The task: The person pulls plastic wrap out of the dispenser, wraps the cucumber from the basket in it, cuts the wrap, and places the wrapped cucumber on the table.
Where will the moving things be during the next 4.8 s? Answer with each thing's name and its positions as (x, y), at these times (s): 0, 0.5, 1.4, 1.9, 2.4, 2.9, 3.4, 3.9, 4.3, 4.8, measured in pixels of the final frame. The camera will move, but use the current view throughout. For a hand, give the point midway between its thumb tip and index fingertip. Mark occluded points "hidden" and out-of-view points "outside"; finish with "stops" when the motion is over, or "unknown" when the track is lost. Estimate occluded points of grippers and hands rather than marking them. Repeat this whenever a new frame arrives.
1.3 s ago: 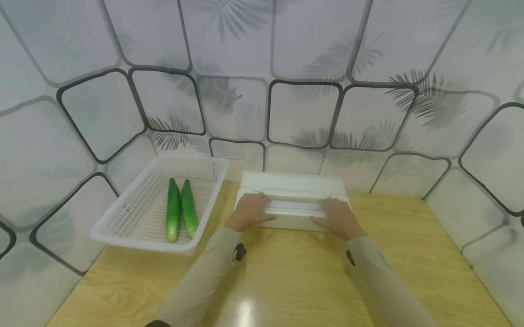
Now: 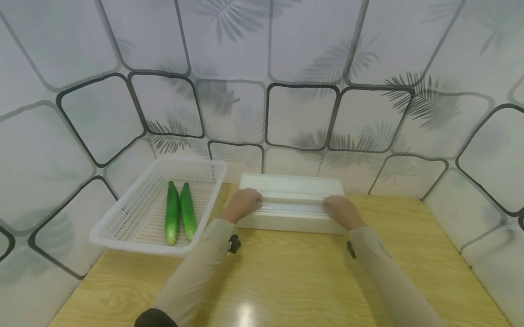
left hand: (261, 203) (257, 199) (257, 194) (257, 192) (256, 190) (255, 192) stops
right hand: (324, 205) (327, 204) (330, 197) (332, 195) (334, 193) (337, 195) (339, 196) (341, 197) (343, 196) (346, 195)

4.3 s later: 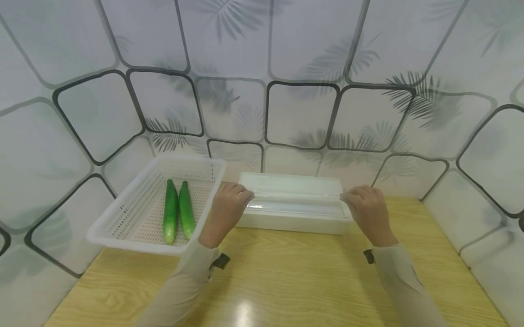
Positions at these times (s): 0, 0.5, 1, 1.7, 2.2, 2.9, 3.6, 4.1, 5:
clear plastic wrap sheet: (296, 203) (296, 202) (297, 201) (297, 201) (298, 201) (299, 202) (295, 232) (292, 246) (291, 251)
left hand: (252, 195) (253, 195) (252, 193) (251, 192) (251, 192) (250, 195) (247, 252) (246, 274) (247, 270)
right hand: (343, 196) (345, 195) (348, 192) (350, 191) (352, 191) (355, 193) (351, 251) (341, 279) (332, 283)

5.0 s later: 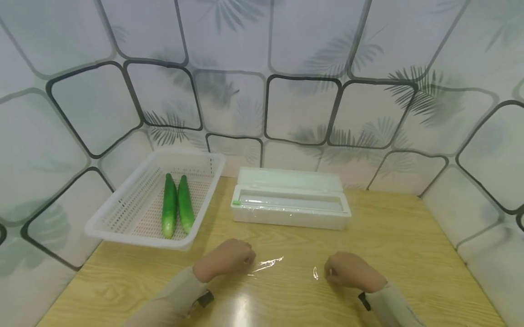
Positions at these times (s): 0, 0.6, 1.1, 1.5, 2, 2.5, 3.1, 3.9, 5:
green cucumber: (185, 204) (185, 204) (185, 204) (185, 204) (187, 205) (189, 205) (190, 206) (190, 206) (172, 191)
left hand: (245, 265) (249, 260) (206, 180) (182, 173) (186, 189) unknown
right hand: (329, 279) (337, 215) (342, 188) stops

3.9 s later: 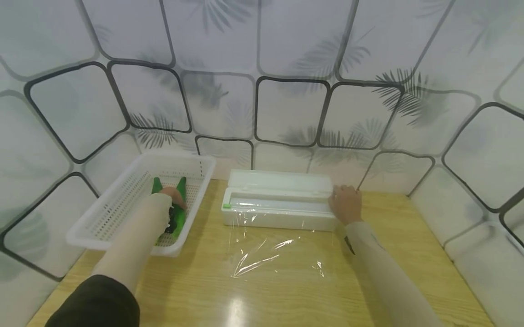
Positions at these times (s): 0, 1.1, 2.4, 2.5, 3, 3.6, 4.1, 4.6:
green cucumber: (179, 210) (160, 195) (224, 185) (231, 187) (260, 203) (271, 215) (274, 220) (274, 235)
left hand: (181, 204) (164, 189) (229, 185) (234, 188) (255, 205) (271, 215) (275, 218) (267, 233)
right hand: (334, 192) (334, 192) (334, 191) (334, 192) (321, 186) (284, 216) (289, 221) (291, 236)

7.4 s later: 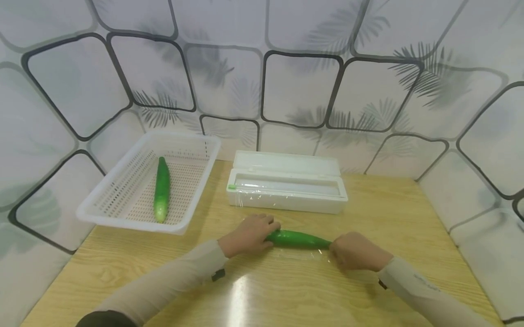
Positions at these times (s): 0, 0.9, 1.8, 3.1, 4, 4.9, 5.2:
clear plastic wrap sheet: (286, 232) (286, 227) (286, 225) (285, 223) stops
left hand: (275, 237) (276, 236) (276, 236) (276, 232) (247, 227) (277, 228) (277, 227)
right hand: (338, 258) (334, 242) (334, 237) (295, 231) (295, 231) (297, 226) (296, 231)

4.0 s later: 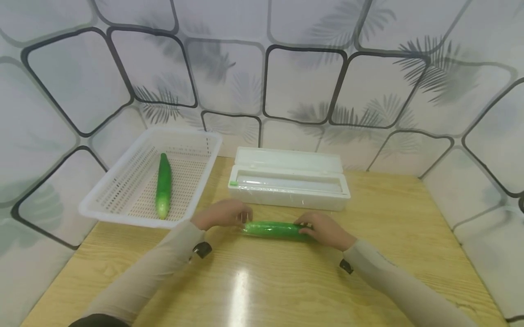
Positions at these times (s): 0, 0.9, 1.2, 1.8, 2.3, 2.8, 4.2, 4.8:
left hand: (249, 224) (279, 226) (279, 224) (278, 220) (278, 227) (277, 226) (276, 219) (276, 219)

